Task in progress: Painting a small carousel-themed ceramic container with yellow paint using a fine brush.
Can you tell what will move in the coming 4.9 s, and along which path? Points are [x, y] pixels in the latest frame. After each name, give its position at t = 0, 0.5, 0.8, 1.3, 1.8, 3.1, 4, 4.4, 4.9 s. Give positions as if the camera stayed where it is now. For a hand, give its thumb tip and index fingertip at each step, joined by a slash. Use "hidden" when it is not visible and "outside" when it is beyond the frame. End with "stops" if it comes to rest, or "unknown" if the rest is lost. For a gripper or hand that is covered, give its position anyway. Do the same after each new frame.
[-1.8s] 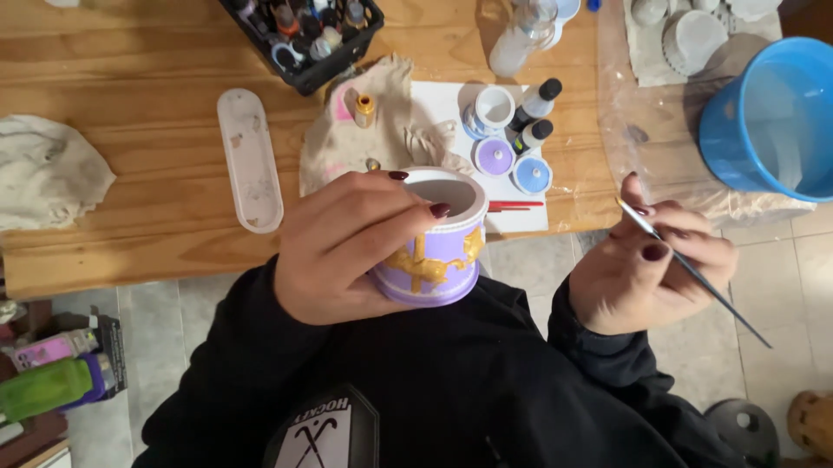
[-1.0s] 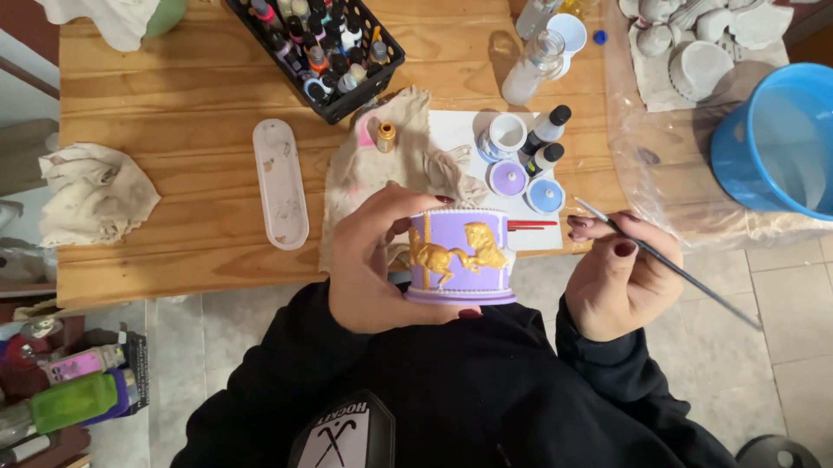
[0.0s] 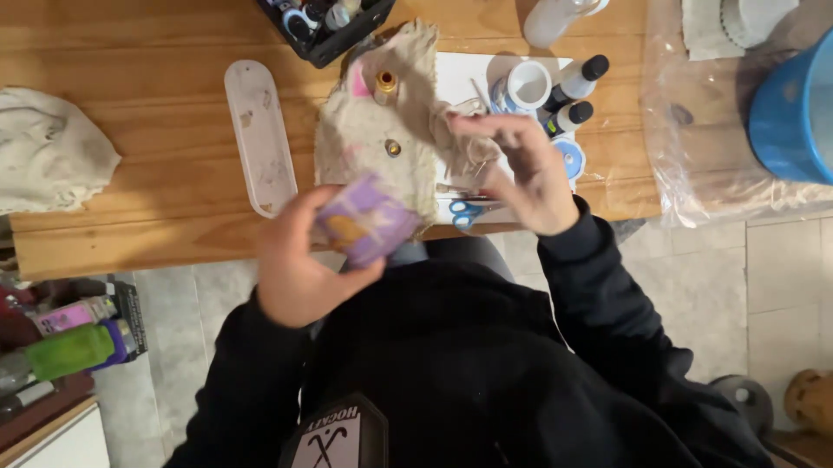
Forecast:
purple ceramic carousel container: [366, 222] [361, 210] [370, 207] [374, 211] [375, 210] [480, 318] [493, 328] stops
fine black-handled paintbrush: [501, 130] [434, 148] [434, 159] [433, 161] [456, 147] [717, 306] [718, 318] stops
left hand: [380, 254]/[341, 192] [384, 222]/[346, 193] [390, 220]/[353, 187] [394, 222]/[356, 188] [396, 220]/[358, 191] [492, 369]/[497, 277] [499, 380]/[512, 284] stops
right hand: [477, 172]/[481, 123] [421, 155]/[415, 151] [423, 160]/[414, 154] [420, 160]/[414, 156] [434, 151]/[432, 146] [628, 318]/[627, 292] [607, 319]/[609, 307] [605, 316]/[604, 303] [605, 322]/[605, 313]

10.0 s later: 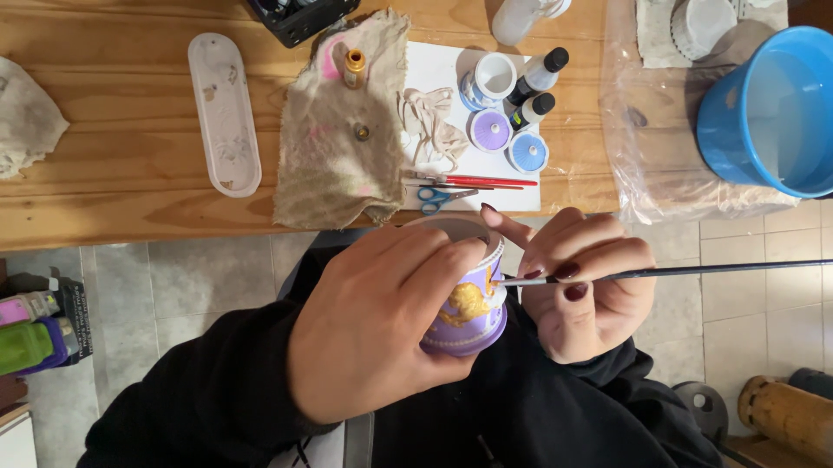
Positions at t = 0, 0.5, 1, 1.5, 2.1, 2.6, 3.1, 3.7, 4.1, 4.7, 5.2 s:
purple ceramic carousel container: [462, 289] [461, 288] [460, 288] [462, 284] [464, 180] [481, 185] [462, 170] [466, 196] stops
fine black-handled paintbrush: [666, 272] [663, 274] [660, 271] [680, 269] [541, 242] [564, 226] [674, 241] [629, 361] [604, 350] stops
left hand: [472, 345]/[479, 252] [468, 345]/[478, 249] [467, 345]/[476, 252] [471, 343]/[479, 245] [408, 204]/[411, 181] [422, 196]/[463, 193] [435, 232]/[450, 200] [458, 279]/[459, 263] [460, 276]/[462, 254] stops
right hand: [571, 282]/[574, 274] [569, 282]/[569, 271] [567, 283]/[566, 272] [600, 274]/[599, 257] [496, 254]/[541, 178] [576, 271]/[561, 168] [639, 263]/[667, 222] [568, 329]/[595, 323] [555, 322]/[575, 308] [548, 313]/[571, 303] [548, 315]/[570, 305]

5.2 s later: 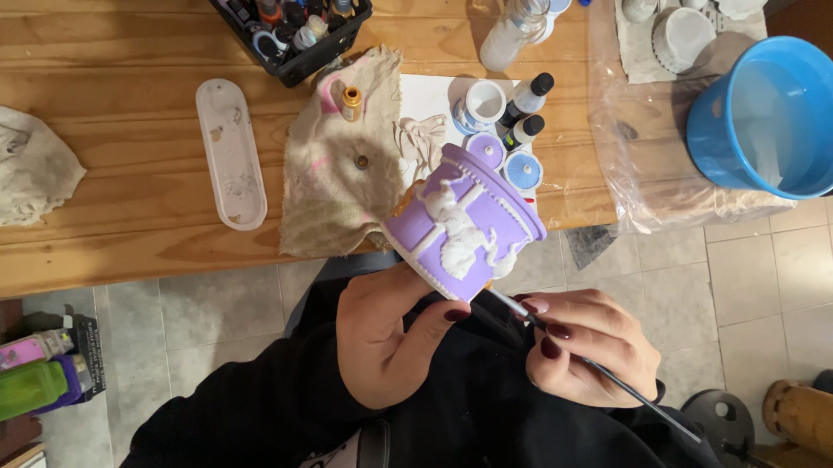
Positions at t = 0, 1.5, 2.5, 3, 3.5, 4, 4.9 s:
purple ceramic carousel container: [463, 224] [464, 225] [460, 223] [463, 224] [461, 221] [457, 218] [437, 238]
fine black-handled paintbrush: [594, 363] [587, 371] [596, 363] [591, 359] [591, 360] [588, 352] [625, 240]
left hand: [460, 302]/[460, 274] [460, 302]/[462, 287] [441, 287]/[453, 260] [446, 284]/[457, 253] [447, 283]/[454, 257] [437, 277]/[448, 248] [426, 238]/[441, 240]
right hand: [545, 331]/[565, 320] [537, 340]/[557, 330] [551, 330]/[573, 320] [536, 316]/[563, 314] [541, 317]/[567, 314] [536, 306]/[558, 304] [544, 247]/[550, 238]

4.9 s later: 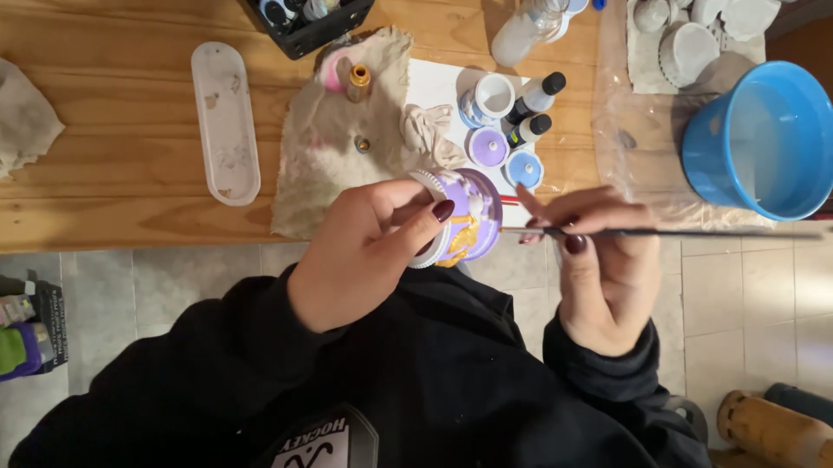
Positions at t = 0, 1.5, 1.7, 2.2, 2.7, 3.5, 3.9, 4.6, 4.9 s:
purple ceramic carousel container: [454, 217] [450, 204] [450, 204] [451, 205] [449, 202] [448, 199] [436, 191] [316, 156] [326, 160]
fine black-handled paintbrush: [657, 233] [620, 242] [617, 244] [616, 248] [621, 244] [620, 240] [663, 218] [405, 144] [400, 150]
left hand: [444, 217]/[457, 221] [450, 217]/[462, 200] [449, 217]/[462, 200] [451, 215]/[460, 203] [445, 214]/[456, 199] [442, 211]/[457, 195] [411, 205]/[426, 187] [276, 169]/[297, 153] [285, 164]/[309, 156]
right hand: [570, 235]/[576, 225] [529, 229]/[535, 218] [530, 230]/[536, 219] [527, 231]/[533, 220] [534, 230]/[541, 220] [535, 227]/[543, 219] [569, 212]/[573, 205] [394, 152]/[394, 143] [388, 154]/[388, 148]

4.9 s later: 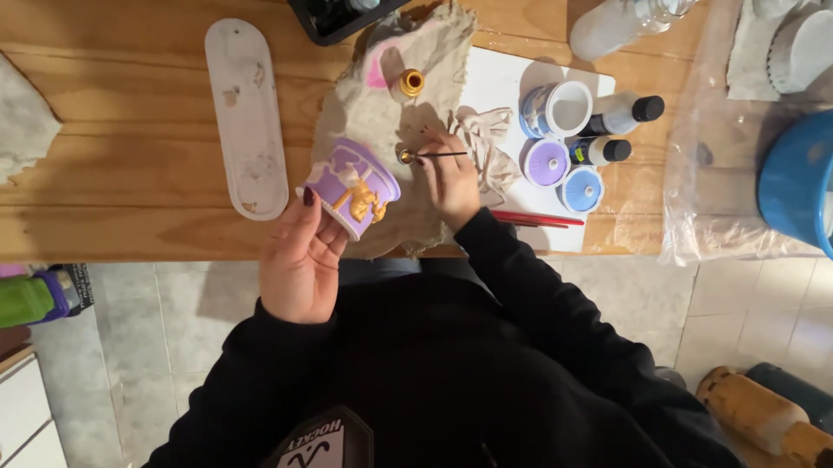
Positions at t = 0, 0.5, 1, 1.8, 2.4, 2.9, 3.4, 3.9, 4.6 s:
purple ceramic carousel container: [351, 189] [353, 191] [399, 212] [503, 351] [516, 392] [511, 381] [514, 387] [506, 373] [503, 368]
fine black-handled paintbrush: [437, 155] [433, 154] [702, 245] outside outside outside outside outside outside
left hand: [303, 196]/[331, 179] [310, 203]/[334, 187] [371, 257]/[387, 227] [448, 434]/[476, 373] outside/[496, 439] [471, 466]/[486, 438] outside/[494, 448] [464, 455]/[472, 448] [462, 448]/[472, 441]
right hand: [423, 157]/[424, 151] [421, 156]/[421, 151] [626, 225]/[636, 214] outside outside outside outside outside outside

